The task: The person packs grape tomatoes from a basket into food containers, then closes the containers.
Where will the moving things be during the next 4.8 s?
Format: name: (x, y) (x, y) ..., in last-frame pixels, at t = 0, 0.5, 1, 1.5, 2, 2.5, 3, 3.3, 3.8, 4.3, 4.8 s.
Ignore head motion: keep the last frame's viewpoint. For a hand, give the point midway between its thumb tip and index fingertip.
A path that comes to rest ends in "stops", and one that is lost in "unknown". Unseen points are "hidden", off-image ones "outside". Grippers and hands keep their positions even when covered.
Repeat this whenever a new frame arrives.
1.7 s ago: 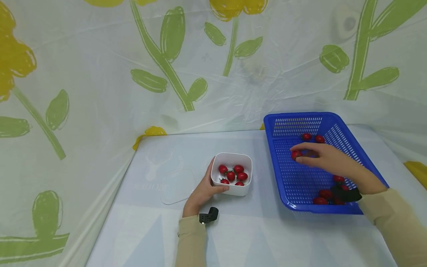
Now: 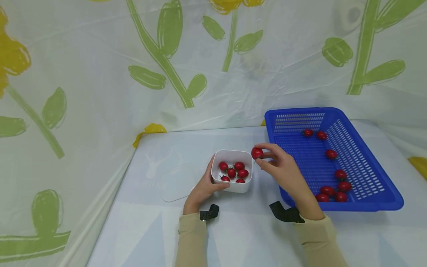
red grape tomato: (257, 153) (250, 155) (239, 163) (234, 168) (233, 171) (229, 179) stops
right hand: (256, 153) (248, 155) (236, 164) (232, 169) (230, 172) (231, 172) (232, 168) (233, 165) (242, 161) (261, 153) (278, 149)

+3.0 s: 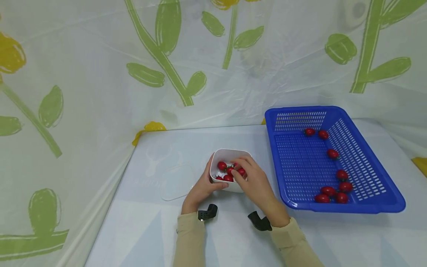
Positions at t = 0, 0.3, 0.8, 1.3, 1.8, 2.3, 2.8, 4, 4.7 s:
right hand: (230, 167) (231, 165) (240, 161) (260, 154) (277, 149) (300, 145) (316, 155) (325, 186) (323, 193)

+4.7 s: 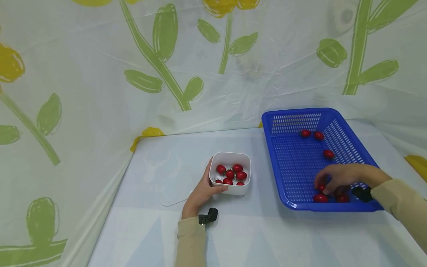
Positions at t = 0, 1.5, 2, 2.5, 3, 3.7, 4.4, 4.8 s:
red grape tomato: (322, 188) (298, 157) (292, 155) (278, 151) (262, 158) (252, 160) (242, 161) (234, 166)
right hand: (321, 193) (294, 159) (288, 157) (275, 151) (259, 159) (250, 161) (239, 161) (230, 166)

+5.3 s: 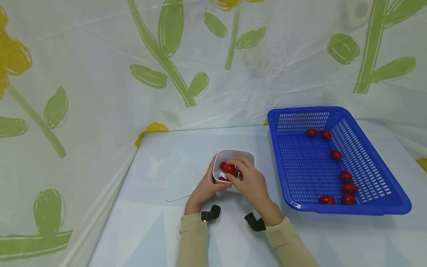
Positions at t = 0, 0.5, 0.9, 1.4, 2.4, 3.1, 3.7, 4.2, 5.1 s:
red grape tomato: (230, 169) (224, 172) stops
right hand: (226, 171) (225, 173) (225, 173) (226, 171) (264, 168) (298, 166) (326, 164) (333, 167) (335, 175)

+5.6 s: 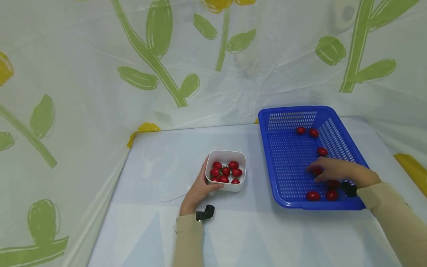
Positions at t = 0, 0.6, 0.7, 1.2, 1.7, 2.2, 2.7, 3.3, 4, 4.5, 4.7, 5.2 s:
red grape tomato: (316, 170) (314, 167) (315, 166) (311, 159) (306, 155) (296, 157) (280, 158) (266, 156) (254, 161) (238, 169) (235, 170) (232, 172)
right hand: (310, 178) (310, 175) (309, 174) (306, 164) (301, 159) (291, 159) (276, 158) (264, 157) (251, 162) (234, 170) (230, 172) (228, 174)

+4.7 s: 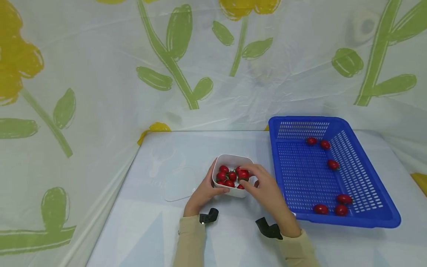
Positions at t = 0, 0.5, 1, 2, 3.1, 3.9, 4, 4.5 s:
red grape tomato: (244, 174) (240, 176) (234, 177) hidden (236, 184) stops
right hand: (239, 176) (236, 178) (235, 179) (234, 179) (260, 183) (299, 194) (304, 196) (317, 201)

